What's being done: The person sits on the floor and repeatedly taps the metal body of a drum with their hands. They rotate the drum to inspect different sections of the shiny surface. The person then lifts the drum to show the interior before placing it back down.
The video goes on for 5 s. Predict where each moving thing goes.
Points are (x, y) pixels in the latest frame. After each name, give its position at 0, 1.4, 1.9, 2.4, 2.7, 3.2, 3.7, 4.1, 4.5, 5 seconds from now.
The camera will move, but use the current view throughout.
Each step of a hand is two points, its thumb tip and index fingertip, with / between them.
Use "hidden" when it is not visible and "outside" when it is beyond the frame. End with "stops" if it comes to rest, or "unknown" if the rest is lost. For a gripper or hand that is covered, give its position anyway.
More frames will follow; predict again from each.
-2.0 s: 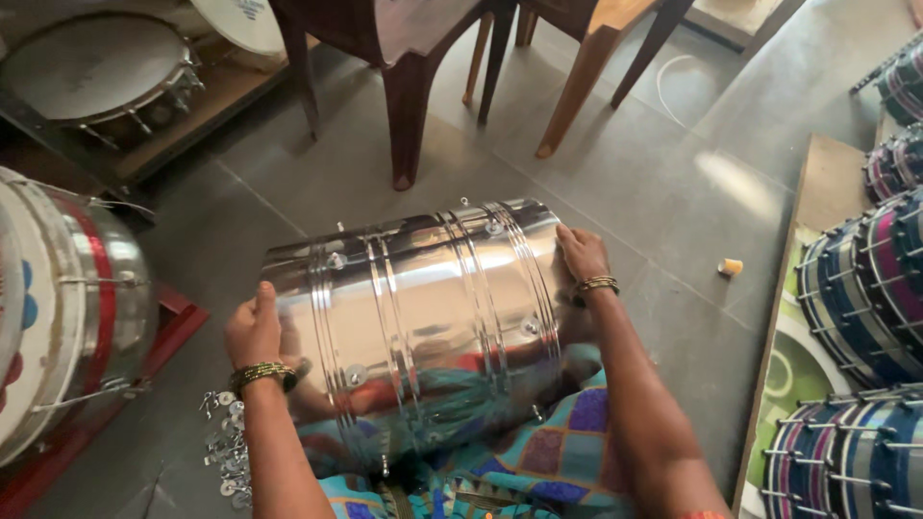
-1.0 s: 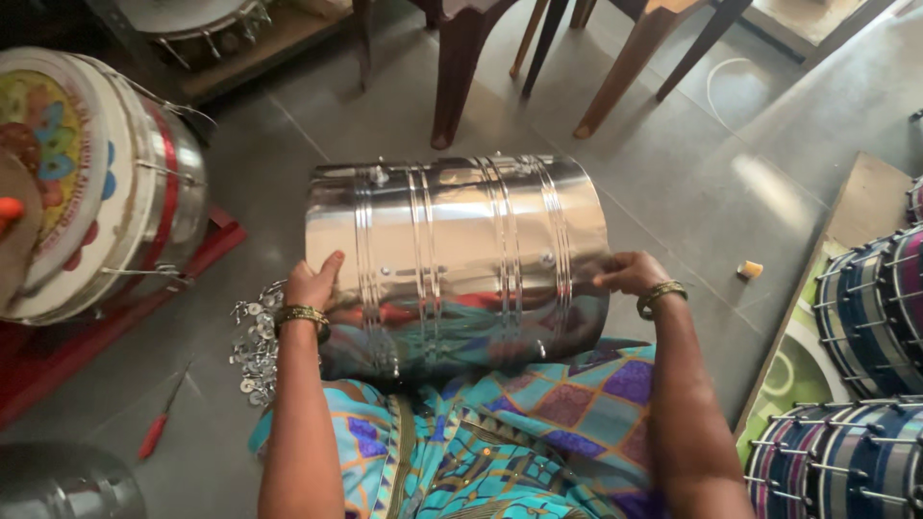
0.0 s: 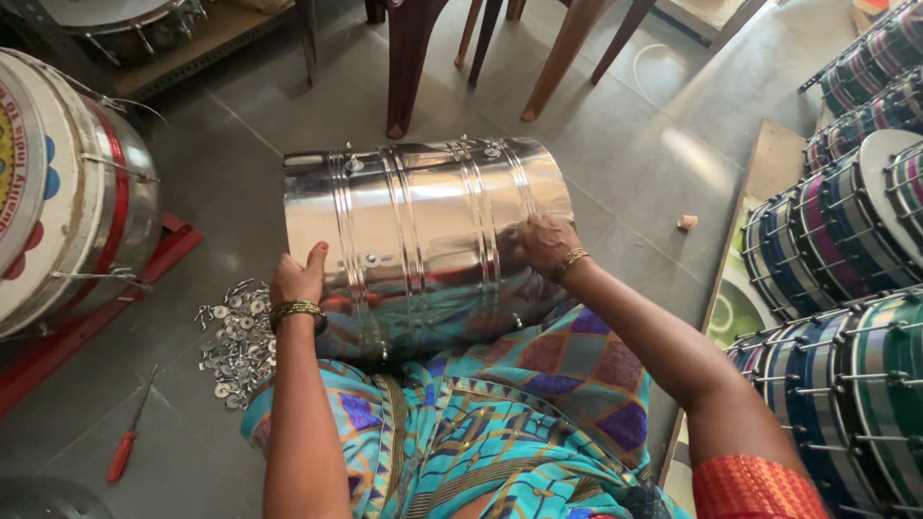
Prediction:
shiny steel drum shell: (428, 248) (428, 248) (429, 248) (438, 247) (435, 244) (433, 222) (432, 251) (434, 262) stops
left hand: (327, 245)/(299, 266) (325, 247)/(294, 264) (324, 246)/(295, 259) (293, 199)/(274, 205) (285, 185)/(290, 223) (283, 186)/(294, 221) (313, 239)/(305, 267) (314, 247)/(308, 275) (320, 243)/(299, 262) (317, 242)/(298, 264)
right hand: (519, 245)/(525, 239) (517, 235)/(528, 245) (519, 243)/(522, 236) (572, 193)/(572, 198) (562, 179)/(565, 203) (563, 189)/(571, 205) (549, 223)/(561, 208) (523, 245)/(523, 242) (525, 255)/(532, 243) (522, 245)/(534, 246)

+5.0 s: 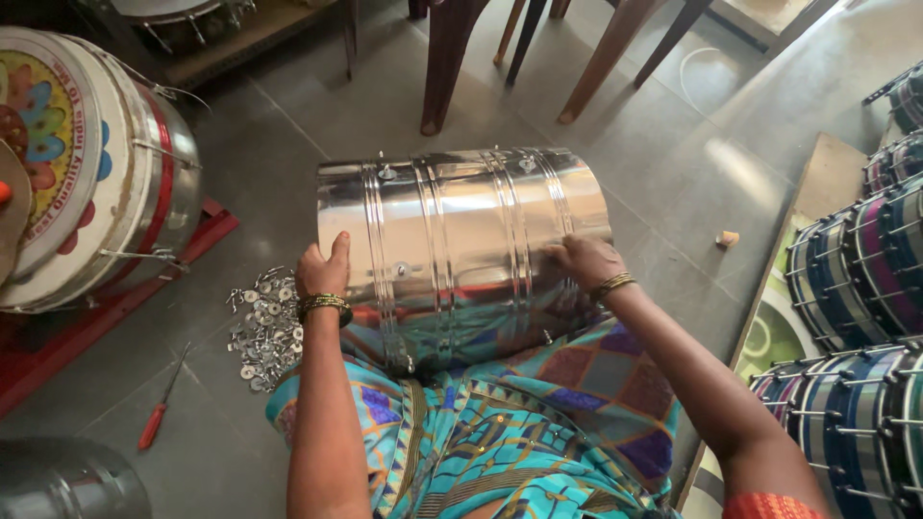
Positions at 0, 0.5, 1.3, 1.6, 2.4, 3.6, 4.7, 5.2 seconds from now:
shiny steel drum shell: (464, 259) (463, 247) (458, 258) (459, 251) (467, 241) (460, 238) stops
left hand: (347, 232)/(328, 252) (344, 228)/(328, 250) (345, 230)/(326, 254) (334, 230)/(322, 251) (341, 204)/(326, 219) (347, 215)/(325, 239) (363, 230)/(329, 250) (359, 232)/(334, 252)
right hand: (552, 245)/(564, 246) (567, 331)/(578, 332) (542, 332)/(544, 347) (549, 313)/(563, 318) (606, 185)/(604, 197) (595, 277)/(603, 280) (536, 329)/(551, 328) (536, 339)/(553, 340)

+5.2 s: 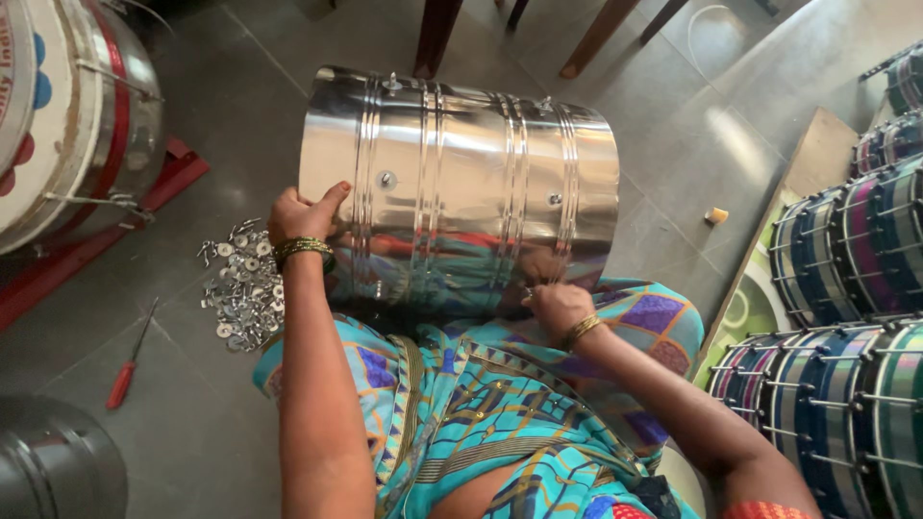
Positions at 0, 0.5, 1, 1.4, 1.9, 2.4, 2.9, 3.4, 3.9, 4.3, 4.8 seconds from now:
shiny steel drum shell: (459, 198) (453, 207) (463, 208) (459, 214) (499, 204) (576, 187) (637, 192) (721, 195) (760, 222) (771, 236) (777, 244)
left hand: (349, 187)/(321, 208) (342, 197)/(317, 217) (347, 205)/(314, 221) (348, 200)/(320, 210) (411, 140)/(391, 123) (655, 136)/(601, 82) (618, 266)/(608, 242) (646, 307)/(628, 282) (677, 305)/(662, 276) (693, 304)/(677, 257) (715, 296)/(700, 249)
right hand: (528, 311)/(544, 312) (539, 196)/(550, 214) (587, 185)/(603, 200) (611, 198)/(603, 206) (619, 187)/(631, 182) (636, 212)/(683, 160) (769, 224)/(803, 184) (809, 285)/(849, 259) (830, 323)/(860, 303) (823, 336)/(872, 320) (831, 339)/(845, 325)

